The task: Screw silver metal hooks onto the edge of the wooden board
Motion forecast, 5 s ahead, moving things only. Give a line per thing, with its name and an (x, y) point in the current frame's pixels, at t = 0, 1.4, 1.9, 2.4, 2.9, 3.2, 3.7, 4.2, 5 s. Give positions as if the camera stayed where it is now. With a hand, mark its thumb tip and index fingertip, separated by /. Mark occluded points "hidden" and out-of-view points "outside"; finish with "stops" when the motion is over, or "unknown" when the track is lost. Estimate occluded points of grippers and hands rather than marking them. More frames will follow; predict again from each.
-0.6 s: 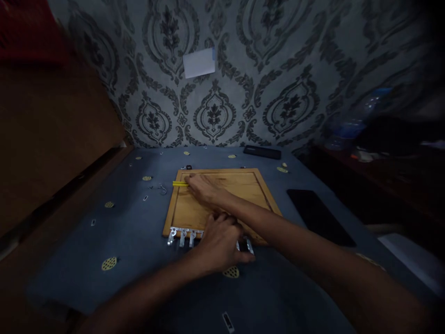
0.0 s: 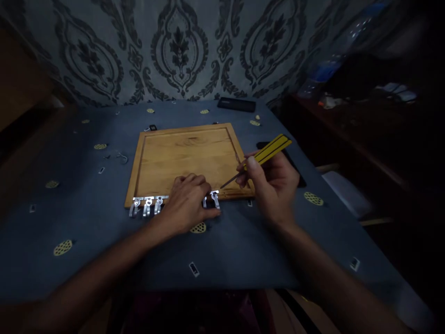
yellow and black screwdriver: (260, 159) (240, 169) (237, 176) (235, 175) (224, 168) (219, 166) (223, 166) (222, 170) (227, 170)
right hand: (247, 156)/(248, 156) (228, 171)/(231, 169) (223, 179)/(227, 173) (221, 177)/(227, 173) (221, 171)/(217, 167) (207, 175)/(218, 168) (215, 172)/(224, 169) (215, 175)/(218, 170) (216, 175)/(222, 167)

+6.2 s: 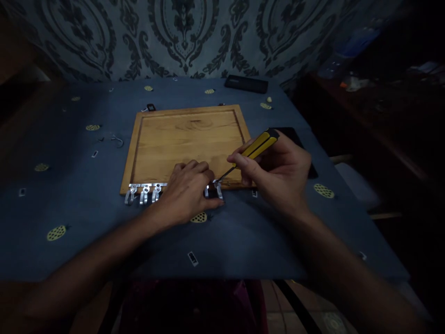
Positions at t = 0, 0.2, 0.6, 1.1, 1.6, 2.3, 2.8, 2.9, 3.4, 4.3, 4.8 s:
yellow and black screwdriver: (249, 153) (247, 155) (238, 153) (229, 151) (240, 153) (252, 150) (248, 151) (249, 151) (251, 145) (242, 154) (253, 151)
right hand: (225, 156)/(240, 155) (223, 159)/(238, 156) (224, 158)/(228, 154) (215, 158)/(222, 155) (228, 158)/(223, 150) (237, 146)/(245, 151) (229, 151)/(240, 151) (230, 151)/(240, 148) (236, 142)/(244, 141) (226, 164)/(231, 153) (228, 153)/(246, 155)

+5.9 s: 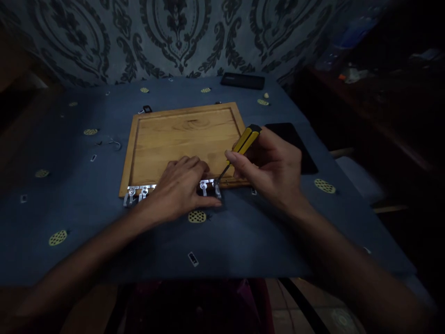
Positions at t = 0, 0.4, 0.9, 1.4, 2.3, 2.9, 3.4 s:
yellow and black screwdriver: (239, 149) (239, 148) (239, 149) (244, 147) (247, 145) stops
left hand: (220, 203)/(208, 179) (222, 204)/(212, 182) (220, 200)/(213, 183) (220, 198)/(217, 183) (221, 198)/(217, 180) stops
right hand: (218, 157)/(234, 157) (217, 158)/(233, 154) (217, 157)/(233, 154) (229, 149)/(247, 159) (233, 149)/(260, 158) (235, 146)/(258, 156) (235, 147)/(252, 155)

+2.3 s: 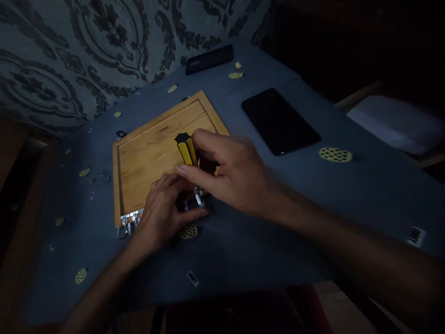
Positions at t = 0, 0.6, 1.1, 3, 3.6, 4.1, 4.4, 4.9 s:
yellow and black screwdriver: (188, 158) (189, 157) (189, 157) hidden (189, 170) (172, 178) (169, 172) (174, 179)

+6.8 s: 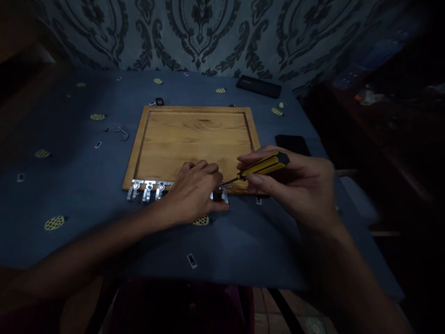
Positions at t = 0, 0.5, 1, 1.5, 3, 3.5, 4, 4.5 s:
yellow and black screwdriver: (256, 170) (298, 161) (264, 165) (253, 167) (260, 165) (257, 168) (278, 162) (260, 168)
right hand: (237, 175)/(239, 169) (277, 152)/(282, 156) (238, 166)/(252, 166) (238, 172)/(242, 159) (234, 168)/(256, 173) (235, 172)/(244, 167) (257, 155)/(268, 162) (234, 166)/(251, 166)

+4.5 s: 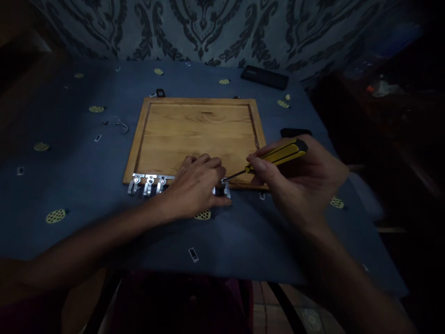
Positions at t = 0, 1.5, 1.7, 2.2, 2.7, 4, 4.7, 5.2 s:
yellow and black screwdriver: (268, 160) (267, 160) (265, 161) (266, 163) (281, 156) (265, 163) stops
right hand: (240, 159)/(258, 158) (248, 156)/(258, 162) (243, 159)/(256, 163) (243, 164)/(254, 162) (259, 150)/(276, 156) (244, 160)/(259, 170) (254, 157)/(260, 165) (253, 158)/(259, 171)

